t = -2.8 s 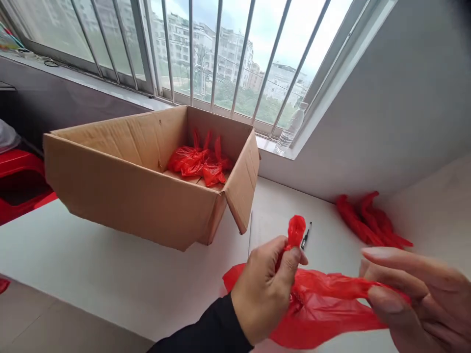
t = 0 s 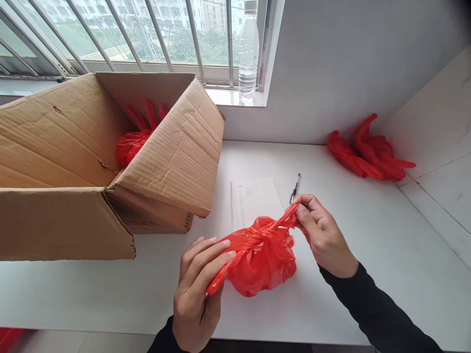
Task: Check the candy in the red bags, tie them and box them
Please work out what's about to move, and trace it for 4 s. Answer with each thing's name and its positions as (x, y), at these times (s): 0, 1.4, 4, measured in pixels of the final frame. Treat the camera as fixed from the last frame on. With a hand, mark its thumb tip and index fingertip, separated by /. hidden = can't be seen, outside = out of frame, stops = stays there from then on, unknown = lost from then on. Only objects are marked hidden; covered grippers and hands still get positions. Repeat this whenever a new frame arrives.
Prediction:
red plastic candy bag: (259, 259) (248, 261) hidden
left hand: (218, 272)/(233, 257) (253, 269)/(264, 243) (248, 204)/(252, 189)
right hand: (298, 205)/(293, 210) (268, 254)/(261, 228) (303, 255)/(314, 224)

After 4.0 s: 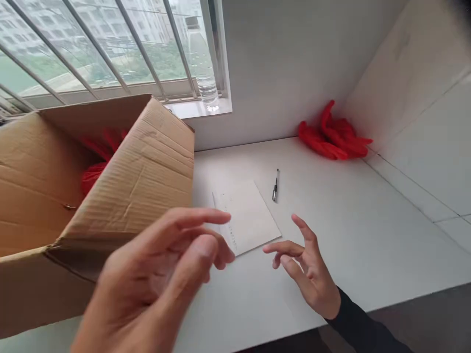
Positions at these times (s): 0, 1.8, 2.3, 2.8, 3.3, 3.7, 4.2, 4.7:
red plastic candy bag: (320, 144) (320, 144) (310, 138) (280, 188) (273, 306) (249, 282) (243, 284) (254, 276)
left hand: (216, 228)/(223, 208) (271, 243)/(268, 228) unknown
right hand: (289, 257)/(294, 223) (287, 240)/(282, 206) (316, 142)/(323, 135) (323, 171)/(315, 173) (294, 263)/(280, 252) (297, 250)/(288, 254) (293, 246)/(288, 247) (289, 240)/(290, 244)

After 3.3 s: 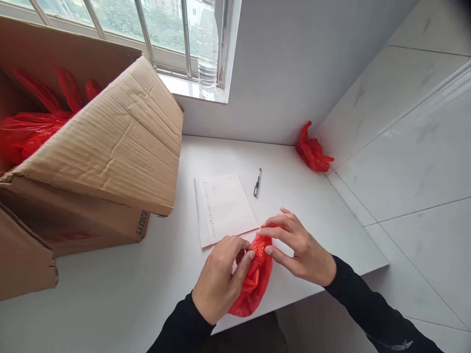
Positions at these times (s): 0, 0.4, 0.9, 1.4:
red plastic candy bag: (252, 277) (233, 254) (221, 255) (232, 252)
left hand: (251, 254)/(251, 263) (214, 244)/(214, 246) (212, 246)/(211, 248) (199, 239)/(199, 237)
right hand: (270, 245)/(260, 235) (273, 234)/(266, 236) (271, 230)/(267, 230) (268, 224)/(268, 228)

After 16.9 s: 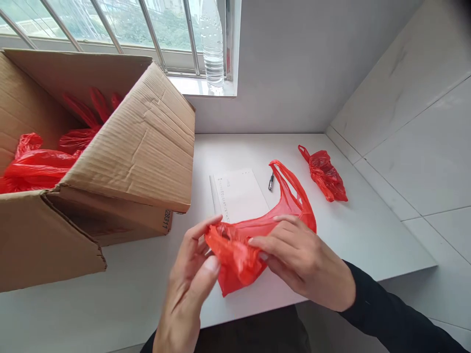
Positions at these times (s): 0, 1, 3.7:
red plastic candy bag: (254, 245) (256, 270) (265, 268)
left hand: (221, 255)/(220, 225) (238, 263)/(238, 251) unknown
right hand: (267, 258)/(252, 249) (279, 257)/(266, 257) (286, 247)/(285, 252)

